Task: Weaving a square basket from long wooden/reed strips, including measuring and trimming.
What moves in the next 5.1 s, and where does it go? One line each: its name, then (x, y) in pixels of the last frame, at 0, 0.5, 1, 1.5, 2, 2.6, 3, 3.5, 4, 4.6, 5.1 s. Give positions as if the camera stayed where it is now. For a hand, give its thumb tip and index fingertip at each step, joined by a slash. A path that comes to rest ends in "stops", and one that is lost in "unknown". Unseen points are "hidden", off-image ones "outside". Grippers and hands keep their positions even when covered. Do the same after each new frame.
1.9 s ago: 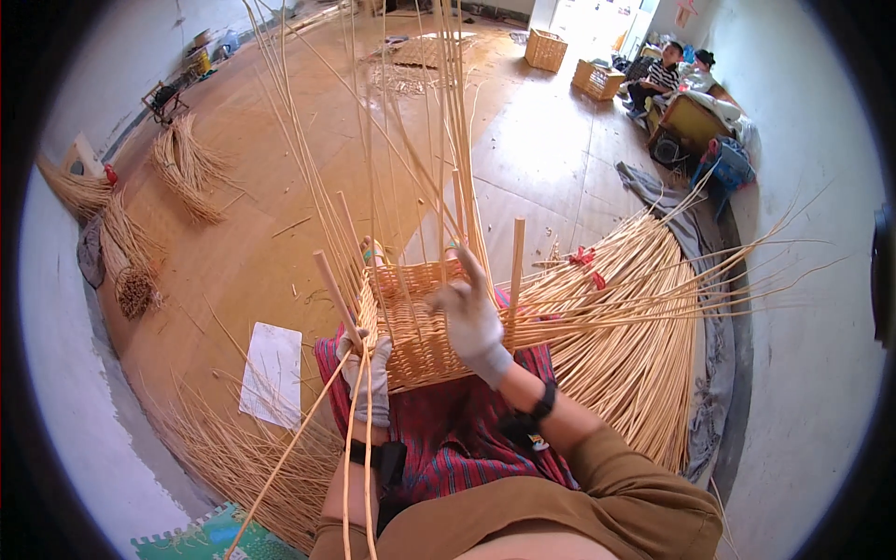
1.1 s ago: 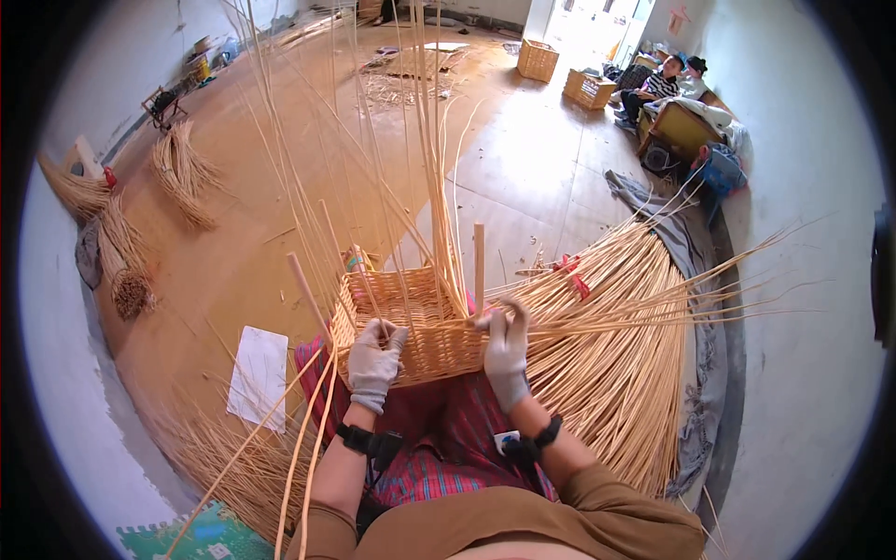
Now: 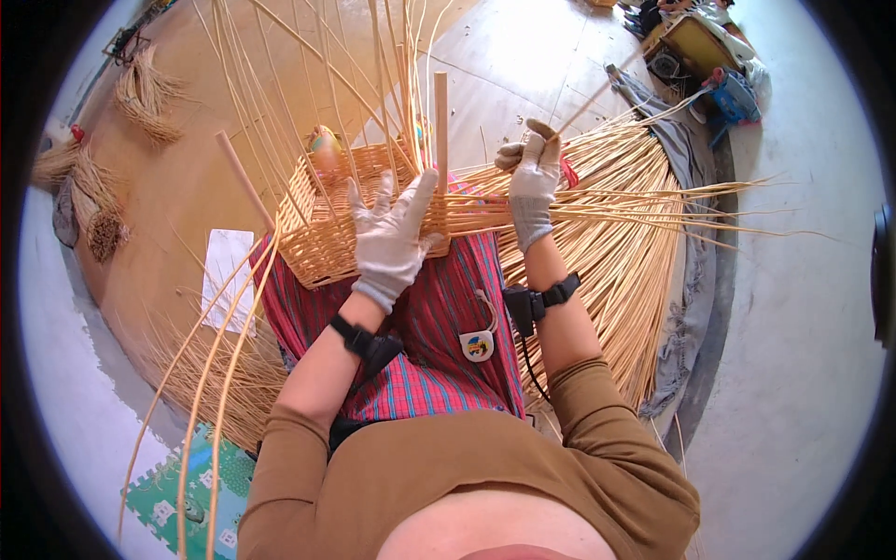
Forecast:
square wicker basket: (350, 217) (369, 206) (352, 207) (362, 206) (362, 206) (341, 209) (350, 210) (354, 210) (349, 209) (351, 205) (364, 210)
left hand: (430, 226)/(428, 172) (374, 222)/(372, 199) (430, 215)/(420, 178) (270, 258)/(277, 247) (286, 270)/(277, 256) (316, 238)/(303, 211) (338, 214)/(336, 197) (328, 202)/(323, 199) (392, 194)/(385, 211) (305, 251)/(308, 246) (275, 265)/(267, 221)
right hand: (535, 137)/(529, 127) (439, 170)/(453, 150) (427, 178)/(451, 172) (290, 335)/(275, 320) (283, 296)/(244, 287) (402, 180)/(404, 170) (358, 132)/(348, 88) (434, 181)/(427, 175) (438, 133)/(452, 91) (404, 215)/(413, 151) (273, 379)/(262, 358)

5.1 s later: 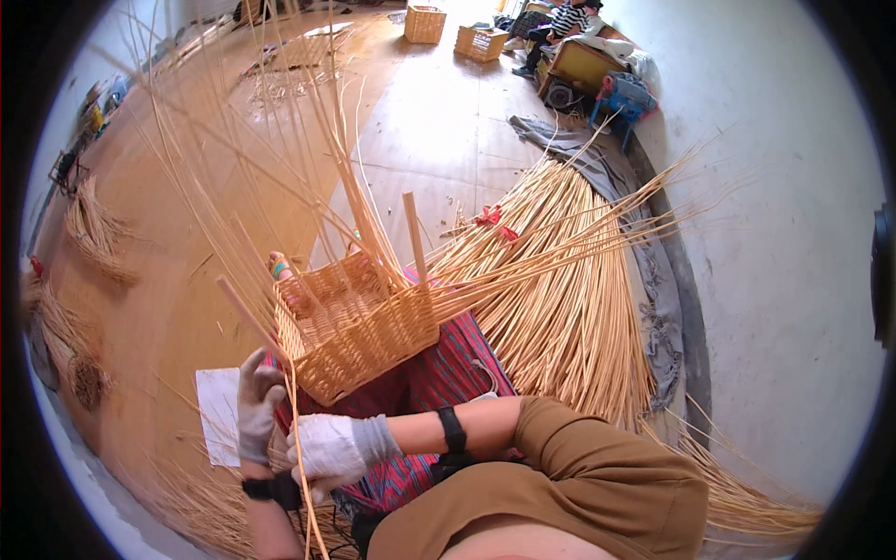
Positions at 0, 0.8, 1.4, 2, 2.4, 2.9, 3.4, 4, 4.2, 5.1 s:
left hand: (286, 393)/(267, 354) (306, 352)/(296, 348) (333, 371)/(320, 358) (351, 316)/(325, 292) (385, 324)/(397, 286) (362, 328)/(360, 315) (401, 330)/(392, 303) (301, 373)/(285, 365) (269, 371)/(272, 362) (292, 350)/(278, 335)
right hand: (323, 493)/(307, 477) (296, 303)/(275, 279) (408, 305)/(409, 297) (436, 277)/(438, 260) (473, 218)/(473, 198) (407, 276)/(423, 232) (406, 272)/(420, 258) (285, 475)/(277, 460) (215, 455)/(206, 448) (277, 253)/(255, 245)

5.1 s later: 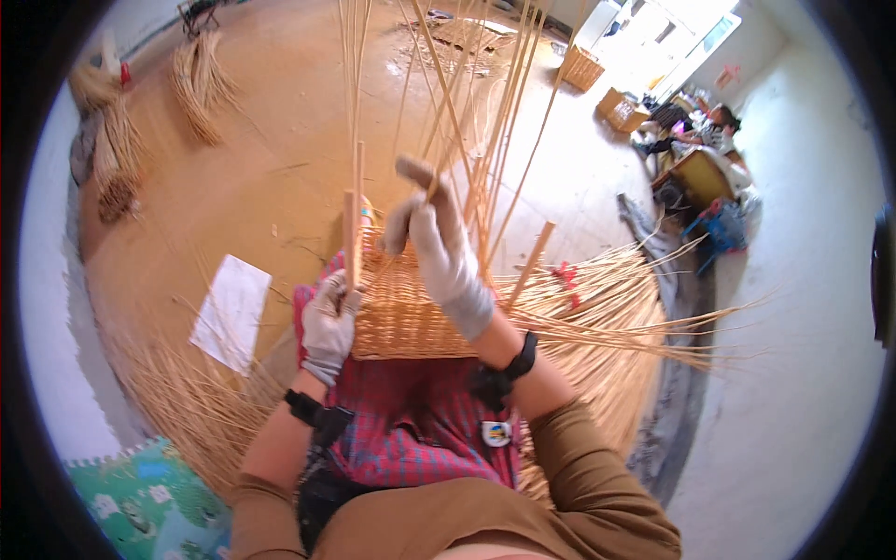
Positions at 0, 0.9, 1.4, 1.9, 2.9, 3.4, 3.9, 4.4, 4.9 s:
square wicker basket: (409, 301) (410, 305) (410, 296) (412, 300) (426, 312) (426, 312) (426, 312) (407, 301) (397, 303)
blue and white tape measure: (496, 433) (496, 433) (496, 433) (496, 433) (516, 315) (577, 238) (562, 256) (521, 390) (529, 364)
left hand: (355, 293)/(350, 273) (395, 286)/(399, 279) (427, 287)/(430, 266) (453, 287)/(438, 293) (414, 317)/(412, 313) (323, 193)/(324, 181) (305, 187)/(297, 171) (485, 327)/(508, 283) (453, 279)/(446, 207)
right hand: (424, 206)/(402, 186) (410, 230)/(412, 184) (486, 308)/(479, 304) (512, 272)/(527, 244) (501, 327)/(499, 294) (563, 234)/(572, 234) (550, 250)/(552, 252) (525, 371)/(513, 369) (559, 362)/(548, 353)

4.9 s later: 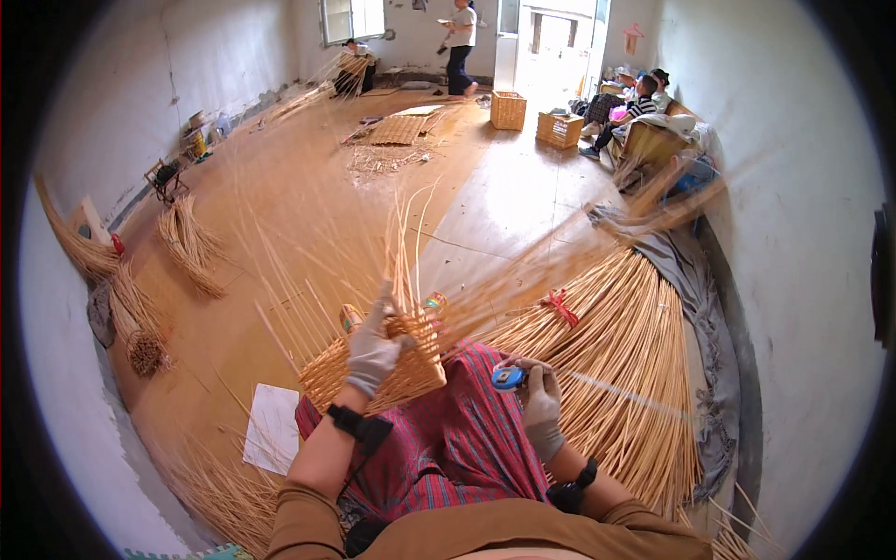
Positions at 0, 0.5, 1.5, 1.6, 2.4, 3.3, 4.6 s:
square wicker basket: (378, 364) (356, 351) (416, 318) (425, 321) (420, 335) (405, 330) (380, 323)
blue and white tape measure: (507, 377) (444, 269) (501, 281) (503, 285) (496, 298) (476, 301) (437, 285)
left hand: (414, 331)/(382, 278) (252, 405)/(263, 375) (304, 278)/(326, 266) (311, 277)/(334, 269) (324, 291)/(345, 289) (318, 297)/(332, 295) (245, 313)/(247, 303)
right hand: (537, 366)/(524, 362) (448, 229)/(431, 242) (505, 252)/(491, 269) (505, 255)/(492, 271) (501, 274)/(489, 284) (483, 278)/(467, 288) (450, 259)/(444, 270)

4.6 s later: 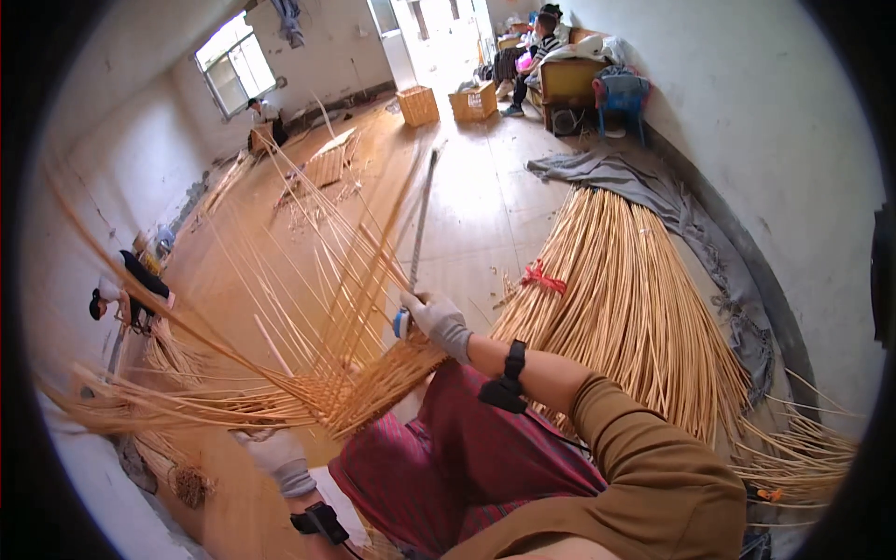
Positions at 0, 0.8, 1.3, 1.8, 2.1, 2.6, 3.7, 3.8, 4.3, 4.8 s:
square wicker basket: (367, 381) (403, 416) stops
blue and white tape measure: (403, 323) (457, 412) (461, 412) (462, 411) (480, 402) (405, 344) (417, 290) (416, 290) (418, 291) (434, 458)
left hand: (247, 423)/(244, 411) (299, 523)/(301, 508) (328, 500)/(327, 494) (296, 410)/(316, 411) (286, 416)/(294, 411) (249, 408)/(258, 391) (267, 396)/(264, 390) (267, 396)/(263, 390) (272, 399)/(268, 394) (441, 499)/(394, 428)
right hand: (404, 293)/(406, 304) (464, 384)/(456, 377) (470, 384)/(460, 389) (472, 382)/(463, 385) (495, 378)/(480, 382) (396, 346)/(412, 345) (411, 292)/(402, 290) (409, 293)/(399, 292) (410, 291)/(395, 291) (428, 466)/(414, 459)

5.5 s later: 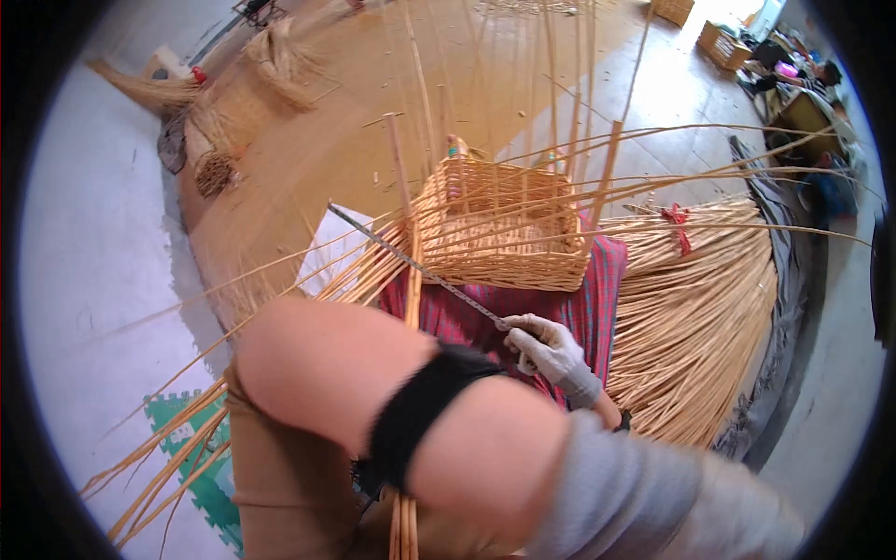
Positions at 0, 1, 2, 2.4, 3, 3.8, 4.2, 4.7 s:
square wicker basket: (497, 224) (497, 224) (504, 226) (500, 224) (510, 227) (509, 247) (512, 225) (505, 224)
blue and white tape measure: (524, 340) (625, 294) (588, 373) (575, 398) stops
right hand: (512, 332)/(499, 324) (634, 256)/(612, 246) (481, 263)/(480, 246) (515, 269)/(518, 258) (535, 276)/(537, 271) (471, 146)/(476, 136) (593, 176)/(630, 103) (624, 139)/(620, 97)

